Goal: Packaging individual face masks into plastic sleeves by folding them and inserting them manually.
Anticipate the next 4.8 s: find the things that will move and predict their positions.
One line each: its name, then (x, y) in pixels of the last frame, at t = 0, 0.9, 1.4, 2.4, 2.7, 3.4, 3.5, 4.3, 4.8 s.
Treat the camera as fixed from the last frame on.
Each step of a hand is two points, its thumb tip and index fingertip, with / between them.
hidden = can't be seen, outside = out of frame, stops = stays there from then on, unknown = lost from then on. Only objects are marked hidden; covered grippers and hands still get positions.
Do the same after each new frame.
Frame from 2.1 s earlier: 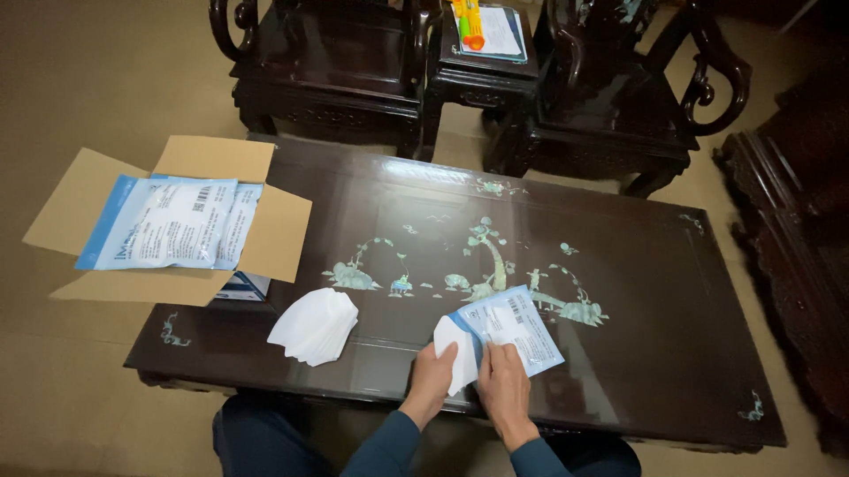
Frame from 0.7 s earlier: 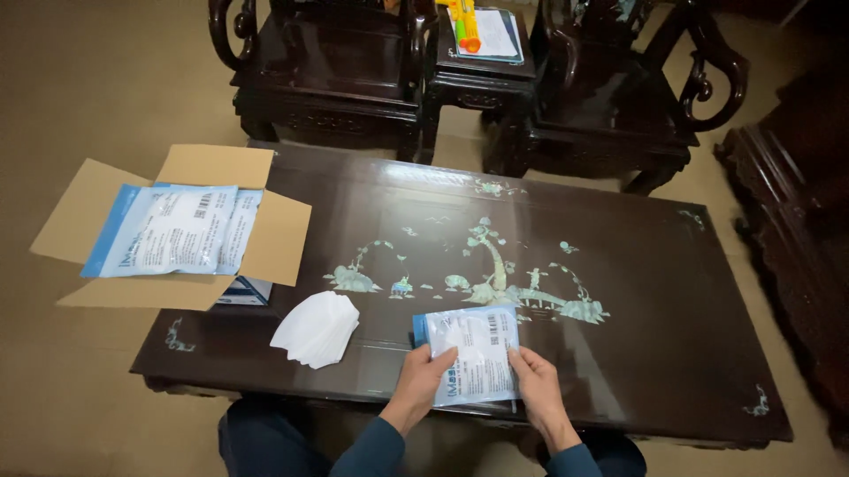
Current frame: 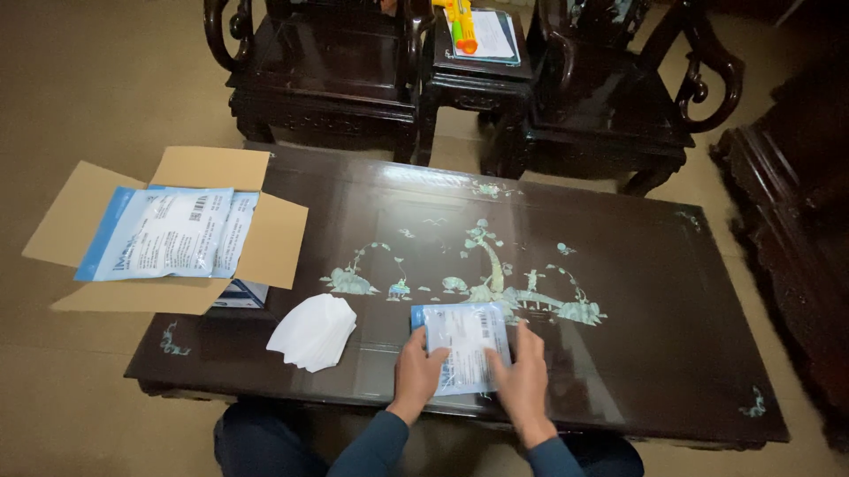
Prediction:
blue and clear plastic mask sleeve: (460, 347) (544, 329) (554, 336) stops
white folded face mask: hidden hidden (320, 324) (457, 322) (451, 325) (431, 322) (431, 320) (431, 330) (446, 353)
white folded face mask: hidden hidden hidden (406, 378) (329, 325) (322, 331) stops
left hand: (444, 351)/(437, 334) (350, 330)/(321, 300) (304, 327)/(307, 314) (390, 407)/(401, 390) (306, 357)/(325, 335) (416, 327)/(393, 304) (417, 328)/(394, 304) (418, 337)/(419, 338) (441, 349)/(418, 325)
right hand: (487, 351)/(524, 320) (531, 345)/(537, 323) (541, 346)/(550, 329) (466, 346)/(465, 343) (464, 346)/(475, 355) (456, 330)/(465, 322) (450, 335)/(461, 328) (478, 327)/(480, 315) (452, 342)/(444, 341)

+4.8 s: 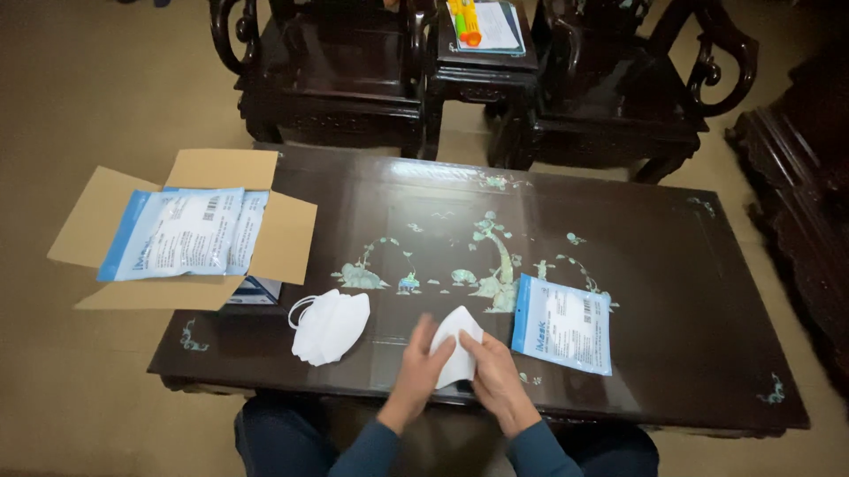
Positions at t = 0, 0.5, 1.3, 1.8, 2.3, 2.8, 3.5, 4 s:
blue and clear plastic mask sleeve: (562, 325) (567, 324) (522, 327) (514, 340) (498, 347) (491, 352) (477, 338) (555, 325)
white folded face mask: (456, 344) (441, 347) (474, 348) (472, 342) hidden hidden hidden hidden
left hand: (451, 341)/(428, 318) (436, 336)/(446, 337) (471, 345)/(475, 354) (477, 331)/(494, 335) (480, 344)/(460, 331) (470, 347)/(473, 347) (468, 352)/(461, 328) (366, 331)/(356, 300)
right hand: (462, 334)/(454, 333) (517, 324)/(539, 317) (503, 345)/(503, 343) (485, 358)/(484, 355) (534, 340)/(548, 328) (512, 356)/(512, 342) (475, 357)/(484, 327) (551, 340)/(562, 316)

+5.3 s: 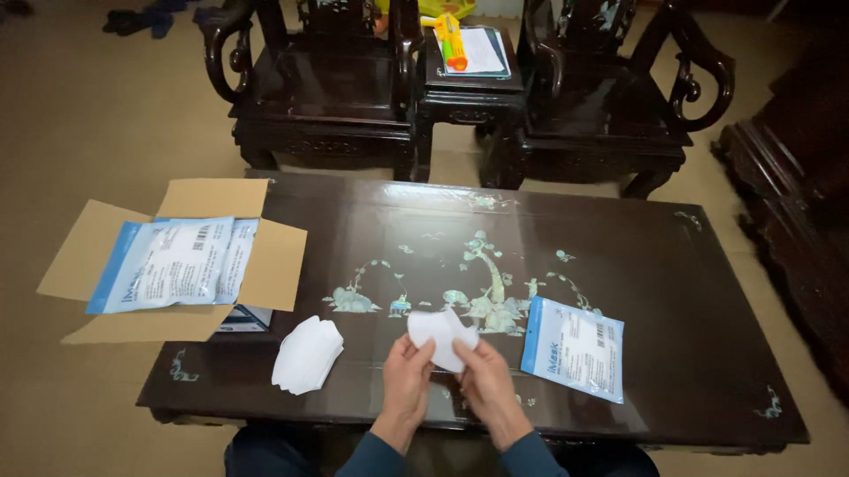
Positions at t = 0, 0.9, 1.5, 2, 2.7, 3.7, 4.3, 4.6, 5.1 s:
blue and clear plastic mask sleeve: (573, 348) (573, 348) (573, 348) (576, 345) (517, 351) (501, 363) (482, 376) stops
white folded face mask: (442, 338) (448, 372) (448, 360) (433, 372) (460, 374) (454, 376) hidden hidden hidden
left hand: (431, 342)/(423, 329) (444, 362)/(441, 342) (432, 348)/(442, 344) (430, 357)/(435, 360) (459, 367)/(464, 370) (461, 367)/(467, 383) (473, 371)/(479, 373) (466, 372)/(462, 376) (462, 374)/(461, 378)
right hand: (454, 344)/(451, 333) (457, 360)/(456, 346) (463, 359)/(463, 363) (527, 340)/(552, 340) (497, 371)/(497, 369) (470, 389)/(472, 392) (463, 400)/(463, 391) (515, 370)/(508, 365) (500, 387)/(502, 369)

